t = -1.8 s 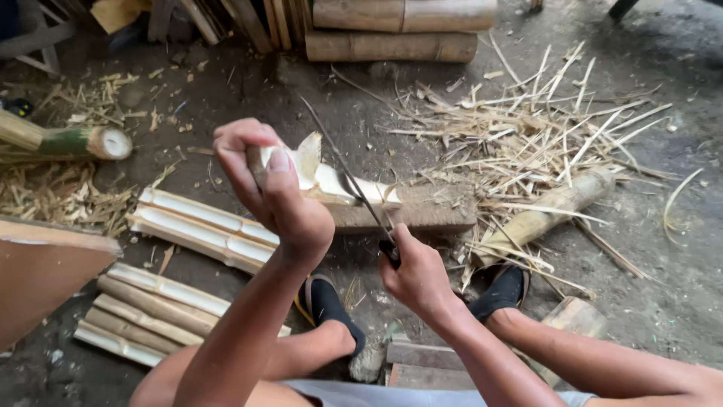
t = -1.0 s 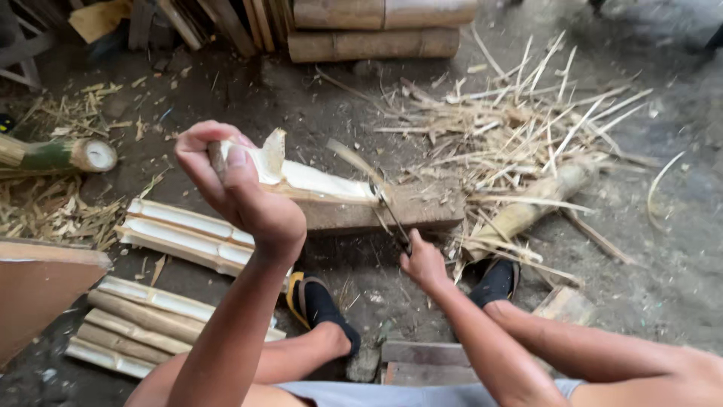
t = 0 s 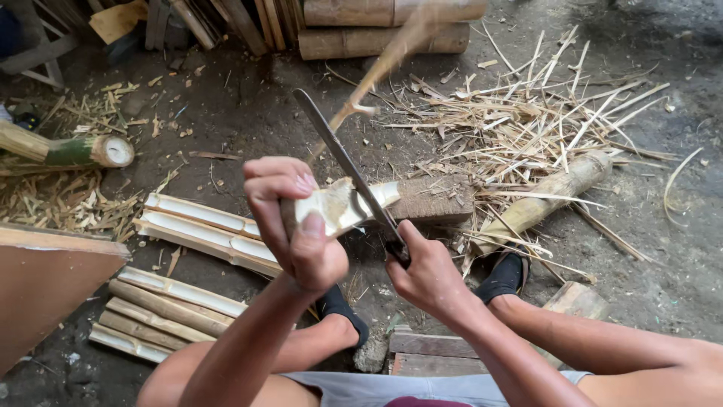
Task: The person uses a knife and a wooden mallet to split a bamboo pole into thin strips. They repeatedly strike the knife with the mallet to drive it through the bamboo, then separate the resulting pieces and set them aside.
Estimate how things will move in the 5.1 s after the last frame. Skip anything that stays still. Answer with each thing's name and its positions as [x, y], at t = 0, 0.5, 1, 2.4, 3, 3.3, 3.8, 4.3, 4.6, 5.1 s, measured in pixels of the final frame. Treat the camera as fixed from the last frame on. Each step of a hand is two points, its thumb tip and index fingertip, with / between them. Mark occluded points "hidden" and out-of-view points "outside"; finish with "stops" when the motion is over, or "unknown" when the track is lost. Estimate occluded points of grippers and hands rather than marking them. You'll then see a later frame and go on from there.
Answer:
long machete knife with blue handle end: [354, 176] [341, 177] [363, 184] [399, 214] [406, 217] [358, 176] [379, 198] [365, 183] [356, 153] [386, 189]
split bamboo piece with protruding node: [339, 206] [330, 208] [319, 194] [320, 160] [305, 195] [322, 230] [323, 237] [329, 237] [330, 223] [314, 205]
left hand: [312, 216]/[296, 187] [311, 210]/[293, 182] [302, 199]/[289, 178] [279, 147]/[270, 127] [240, 173]/[274, 164] [306, 204]/[321, 219] [315, 212]/[328, 228] [318, 207]/[333, 224] [313, 198]/[328, 208] [268, 171]/[291, 191]
right hand: [386, 255]/[400, 242] [380, 255]/[389, 236] [386, 246]/[396, 227] [408, 242]/[411, 228] [422, 260]/[427, 244] [394, 268]/[405, 256] [395, 257]/[407, 244] [390, 257]/[397, 243] [390, 255]/[403, 241] [399, 238]/[409, 224]

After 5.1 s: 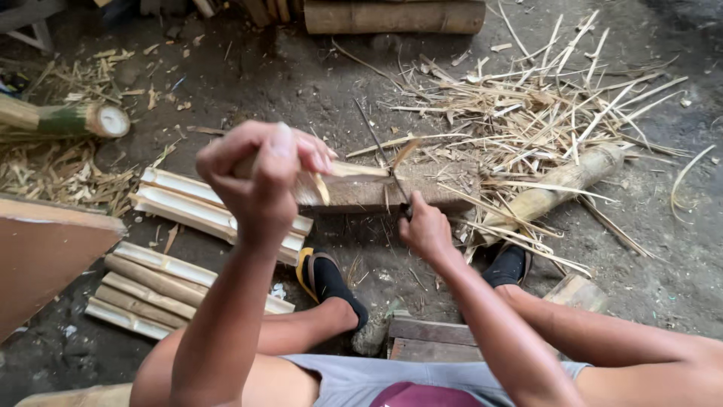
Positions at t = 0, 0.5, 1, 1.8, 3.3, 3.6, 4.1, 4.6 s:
long machete knife with blue handle end: [390, 167] [407, 187] [370, 153] [373, 172] [359, 170] [379, 176] [377, 186] [363, 187]
split bamboo piece with protruding node: [324, 173] [319, 173] [316, 174] [296, 171] [273, 161] [279, 165] [268, 168] [268, 166]
left hand: [278, 133]/[300, 157] [268, 137]/[291, 157] [257, 147]/[286, 164] [237, 130]/[264, 154] [208, 117]/[240, 140] [204, 119]/[236, 143] [198, 123]/[233, 147] [191, 121]/[226, 141]
right hand: [401, 218]/[411, 204] [411, 223]/[421, 210] [382, 235]/[390, 226] [386, 226]/[397, 212] [392, 229]/[402, 210] [403, 222]/[412, 209] [406, 233]/[416, 218] [396, 237]/[399, 202]

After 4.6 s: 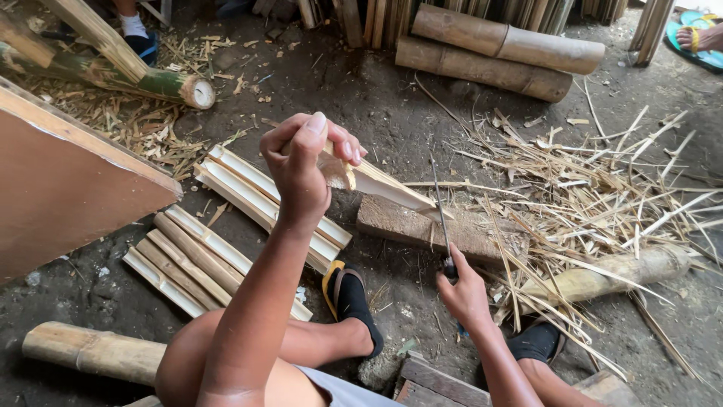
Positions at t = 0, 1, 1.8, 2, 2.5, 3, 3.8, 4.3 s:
long machete knife with blue handle end: [442, 220] [464, 219] [435, 212] stops
split bamboo piece with protruding node: [367, 179] [415, 182] [670, 225] [689, 223] [668, 191] [461, 152] [177, 160] [171, 149]
thick bamboo tube mallet: [604, 277] [604, 277] [604, 277] [620, 264] [669, 254] [505, 148] [187, 85] [145, 76]
left hand: [317, 122]/[338, 146] [373, 123]/[391, 148] [654, 194]/[664, 207] [668, 204]/[677, 215] [639, 171]/[648, 186] [418, 144]/[431, 153] [145, 165]/[165, 158] [141, 160]/[165, 157]
right hand: [441, 273]/[453, 239] [450, 249]/[475, 227] [585, 281]/[595, 280] [540, 280]/[553, 292] [627, 260]/[611, 266] [457, 209]/[464, 213] [264, 153]/[277, 138] [283, 179]/[290, 164]

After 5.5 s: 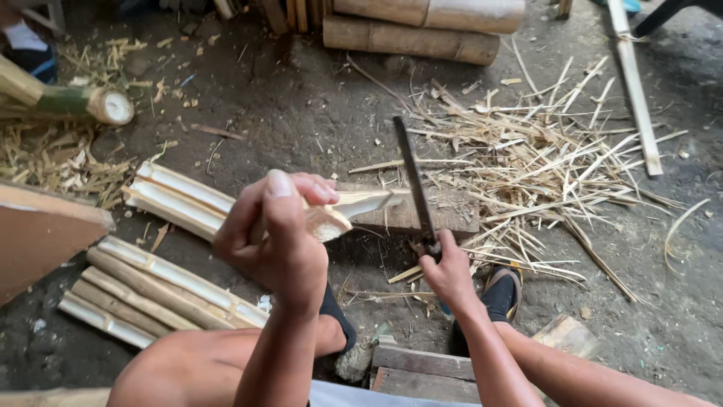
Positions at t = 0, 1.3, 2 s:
long machete knife with blue handle end: [417, 190] [407, 189] [353, 191]
split bamboo piece with protruding node: [339, 209] [319, 199] [313, 209]
left hand: [272, 181]/[302, 187] [232, 165]/[268, 190] [237, 196]/[269, 210]
right hand: [425, 251]/[431, 239] [414, 233]/[423, 223] [393, 267]/[401, 259]

